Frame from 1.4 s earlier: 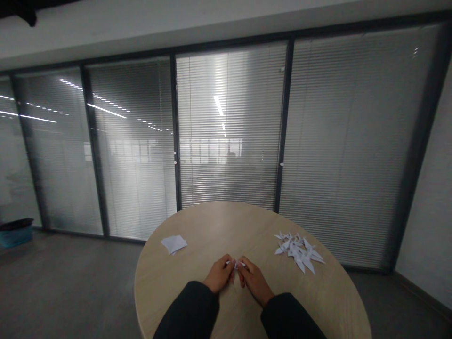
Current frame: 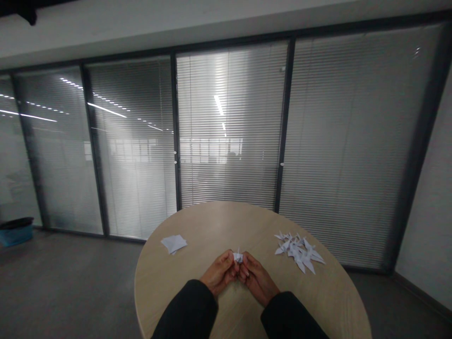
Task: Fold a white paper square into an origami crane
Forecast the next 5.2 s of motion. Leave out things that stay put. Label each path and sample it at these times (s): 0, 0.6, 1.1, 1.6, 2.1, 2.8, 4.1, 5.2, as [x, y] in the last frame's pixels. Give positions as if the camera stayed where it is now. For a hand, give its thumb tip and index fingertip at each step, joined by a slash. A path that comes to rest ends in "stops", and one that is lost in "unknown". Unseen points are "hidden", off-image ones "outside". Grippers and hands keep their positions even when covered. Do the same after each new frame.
white paper origami crane: [238, 257] [238, 254] [238, 254] [238, 254] [236, 260] [231, 260] [235, 267] [233, 265]
left hand: [233, 254]/[234, 264] [233, 252]/[234, 262] [230, 252]/[231, 259] [228, 251]/[229, 263] [229, 248]/[235, 251] [233, 253]/[231, 257] [238, 259]/[234, 264] [237, 258]/[234, 262]
right hand: [244, 256]/[243, 266] [244, 256]/[244, 266] [248, 255]/[247, 264] [248, 254]/[247, 262] [243, 257]/[245, 265] [237, 260]/[236, 255] [241, 260]/[237, 260] [240, 260]/[234, 258]

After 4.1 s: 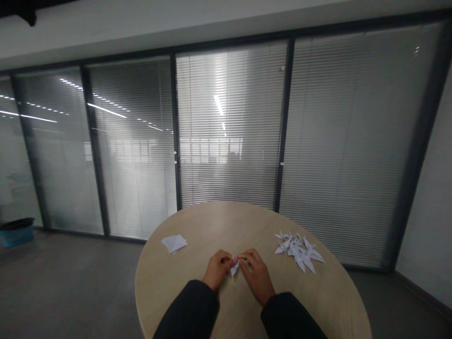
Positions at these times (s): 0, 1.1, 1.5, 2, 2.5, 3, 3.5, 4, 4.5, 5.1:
right hand: [241, 259]/[237, 259] [240, 260]/[234, 257] [239, 260]/[234, 257] [239, 258]/[234, 257] [241, 257]/[237, 262] [240, 256]/[238, 264] [239, 258]/[237, 265] [240, 256]/[239, 267] [238, 260]/[238, 269] [234, 263]/[234, 265]

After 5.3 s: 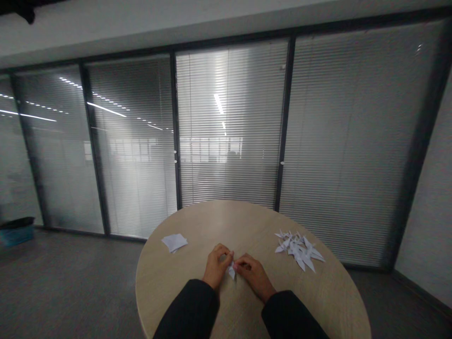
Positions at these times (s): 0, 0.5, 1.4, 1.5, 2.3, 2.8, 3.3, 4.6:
left hand: [234, 251]/[234, 260] [237, 258]/[239, 257] [235, 254]/[233, 260] [234, 254]/[233, 260] [239, 263]/[237, 267] [237, 264]/[236, 268] [236, 264]/[235, 265] [237, 256]/[236, 263]
right hand: [233, 264]/[234, 268] [238, 261]/[233, 262] [238, 258]/[235, 257] [238, 258]/[236, 258] [241, 262]/[237, 263] [241, 262]/[235, 263] [241, 260]/[236, 262] [241, 258]/[237, 262]

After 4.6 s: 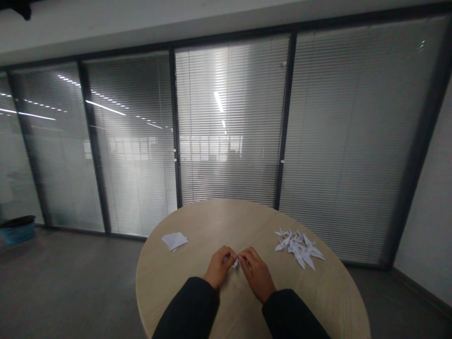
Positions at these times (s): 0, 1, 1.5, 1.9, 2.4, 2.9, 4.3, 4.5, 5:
white paper origami crane: [236, 263] [237, 261] [236, 263] [239, 259] [239, 256] [239, 257] [237, 251] [238, 257] [238, 257]
left hand: [237, 254]/[236, 261] [235, 254]/[235, 259] [236, 255]/[237, 260] [239, 256]/[238, 254] [240, 259]/[237, 250] [239, 261]/[235, 250] [232, 251]/[227, 247] [237, 257]/[231, 251] [235, 254]/[231, 251]
right hand: [241, 256]/[237, 260] [242, 255]/[240, 260] [240, 256]/[240, 261] [245, 253]/[245, 260] [244, 254]/[243, 261] [246, 250]/[243, 252] [249, 249]/[245, 252] [243, 252]/[241, 258] [242, 254]/[244, 263]

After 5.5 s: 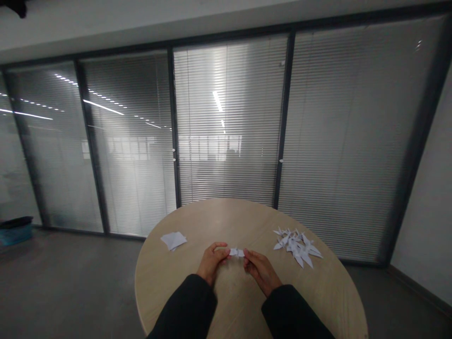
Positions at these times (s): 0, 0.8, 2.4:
white paper origami crane: [237, 252] [234, 251] [290, 253]
left hand: [231, 249]/[226, 246] [225, 246]/[226, 243] [221, 248]/[223, 246]
right hand: [244, 249]/[245, 260] [243, 252]/[243, 259] [299, 256]/[298, 263]

